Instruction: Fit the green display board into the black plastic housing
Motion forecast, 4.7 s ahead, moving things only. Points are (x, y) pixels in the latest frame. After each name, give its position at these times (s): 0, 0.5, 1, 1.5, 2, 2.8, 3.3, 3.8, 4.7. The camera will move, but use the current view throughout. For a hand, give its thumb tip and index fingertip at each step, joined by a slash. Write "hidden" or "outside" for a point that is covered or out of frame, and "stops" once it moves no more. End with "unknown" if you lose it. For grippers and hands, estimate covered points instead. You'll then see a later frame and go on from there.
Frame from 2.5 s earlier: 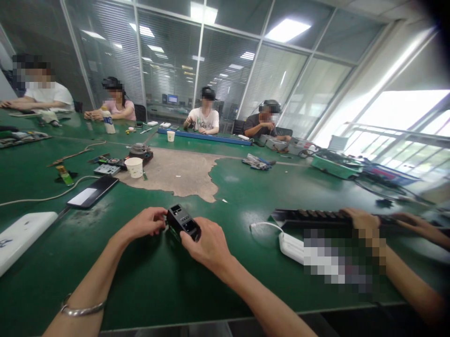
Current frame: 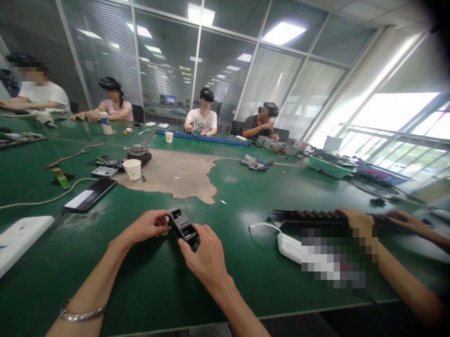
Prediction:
black plastic housing: (184, 227) (206, 222) (209, 230) (208, 231) (190, 224) (183, 232) (185, 232) (196, 214) (196, 212)
left hand: (170, 229)/(175, 222) (170, 229)/(175, 218) (170, 228)/(176, 218) (170, 228)/(176, 219) (171, 228)/(176, 221) (169, 219)/(176, 216) (170, 217)/(175, 217) (168, 215)/(174, 215) (170, 225)/(175, 217)
right hand: (185, 240)/(190, 230) (211, 232)/(213, 221) (212, 241)/(215, 230) (212, 242)/(216, 230) (192, 235)/(195, 227) (185, 246)/(190, 232) (186, 245)/(191, 235) (200, 223)/(202, 221) (201, 222)/(202, 217)

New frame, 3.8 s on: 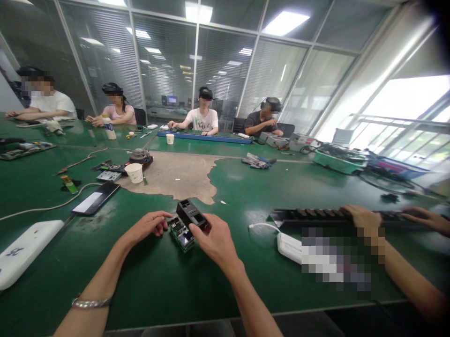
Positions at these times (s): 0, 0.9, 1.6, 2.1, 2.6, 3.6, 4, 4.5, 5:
black plastic housing: (192, 216) (192, 215) (181, 233) (182, 233) (198, 219) (184, 227) (180, 234) (177, 233) (199, 221)
left hand: (166, 217)/(173, 217) (168, 227)/(174, 220) (167, 229)/(175, 220) (169, 231)/(176, 219) (170, 232)/(176, 221) (171, 231)/(172, 227) (167, 233)/(175, 218) stops
right hand: (195, 225)/(197, 223) (196, 224)/(198, 219) (182, 246)/(188, 233) (184, 245)/(188, 232) (202, 229)/(207, 215) (187, 238)/(192, 226) (184, 246)/(188, 232) (176, 247)/(181, 234) (202, 230)/(206, 219)

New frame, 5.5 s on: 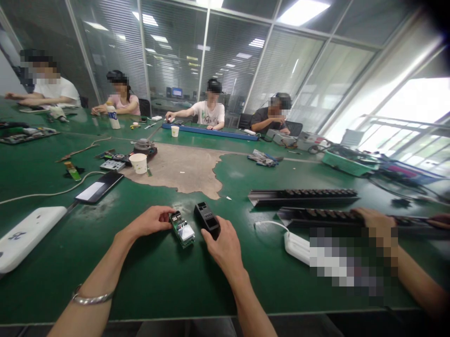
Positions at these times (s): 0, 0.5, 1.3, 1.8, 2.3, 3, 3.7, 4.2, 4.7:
black plastic housing: (207, 220) (189, 218) (184, 229) (202, 216) (203, 217) (183, 228) (187, 222) (206, 220) (193, 222)
green display board: (182, 228) (180, 233) (183, 231) (183, 231) (183, 231) (182, 232) (178, 237) stops
right hand: (208, 229)/(215, 217) (189, 231)/(194, 220) (184, 244)/(188, 230) (207, 226)/(210, 214) (206, 227)/(208, 219) (184, 242)/(189, 229) (191, 236)/(195, 223) (210, 231)/(214, 222) (197, 234)/(200, 229)

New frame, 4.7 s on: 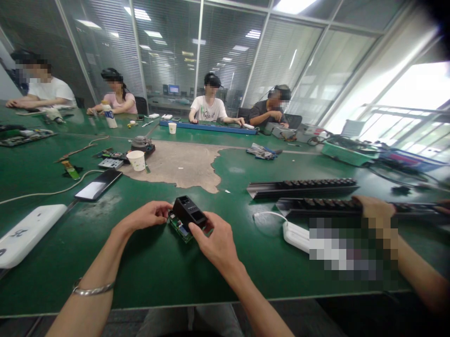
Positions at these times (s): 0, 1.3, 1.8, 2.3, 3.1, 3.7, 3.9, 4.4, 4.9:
black plastic housing: (191, 214) (182, 222) (204, 207) (204, 212) (182, 219) (182, 225) (181, 225) (179, 219) (177, 215)
green display board: (180, 227) (183, 225) (183, 226) (183, 226) (183, 227) (183, 227) (183, 227) (180, 222) (178, 218)
left hand: (167, 221)/(176, 213) (165, 208)/(171, 202) (162, 216)/(174, 208) (164, 219)/(174, 209) (164, 218)/(174, 210) (163, 219)/(174, 210) (162, 222)/(175, 210) (170, 221)/(176, 207) (171, 218)/(176, 208)
right hand: (195, 225)/(198, 220) (186, 236)/(190, 224) (210, 217)/(212, 210) (209, 222)/(212, 215) (185, 233)/(190, 222) (186, 239)/(191, 227) (182, 242)/(190, 222) (178, 231)/(189, 223) (171, 230)/(186, 219)

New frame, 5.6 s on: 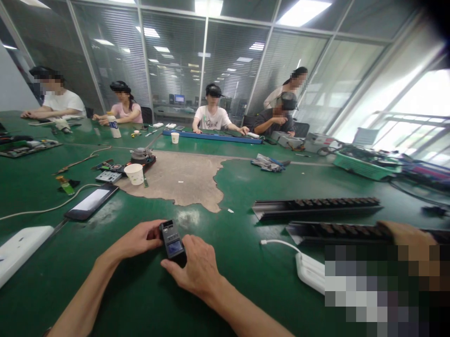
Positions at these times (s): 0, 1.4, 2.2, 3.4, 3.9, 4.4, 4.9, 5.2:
black plastic housing: (173, 242) (195, 230) (176, 235) (177, 241) (190, 219) (195, 225) (193, 219) (181, 229)
left hand: (167, 243)/(173, 229) (169, 236)/(170, 232) (164, 228)/(167, 219) (167, 224)/(166, 232) (161, 215)/(168, 221) (166, 223)/(168, 227) (164, 220)/(169, 224) (162, 217)/(167, 223)
right hand: (168, 262)/(183, 250) (202, 244)/(208, 237) (175, 248)/(183, 238) (175, 255)/(182, 244) (193, 232)/(195, 221) (199, 240)/(206, 226) (198, 232)/(199, 222) (184, 245)/(188, 234)

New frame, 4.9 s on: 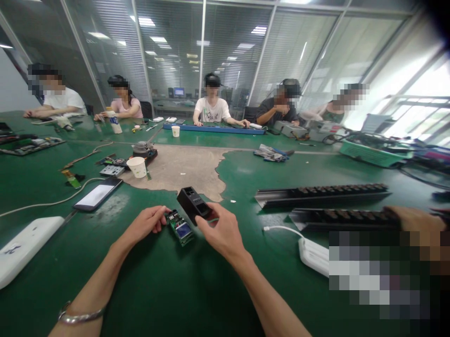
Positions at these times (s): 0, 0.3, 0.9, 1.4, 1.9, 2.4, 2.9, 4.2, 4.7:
black plastic housing: (195, 206) (184, 215) (180, 226) (180, 226) (182, 217) (197, 212) (197, 213) (180, 227) (181, 225)
left hand: (167, 208)/(172, 213) (165, 205)/(170, 212) (170, 213)/(173, 214) (173, 217)/(175, 212) (165, 205)/(169, 219) (167, 206)/(173, 211) (169, 209)/(173, 214) (173, 220)/(176, 211) (167, 208)/(169, 221)
right hand: (201, 218)/(201, 209) (187, 230)/(190, 220) (178, 244)/(187, 225) (179, 242)/(186, 231) (184, 230)/(188, 221) (201, 221)/(204, 217) (200, 226)/(205, 218) (176, 245)/(185, 224) (180, 238)/(185, 231)

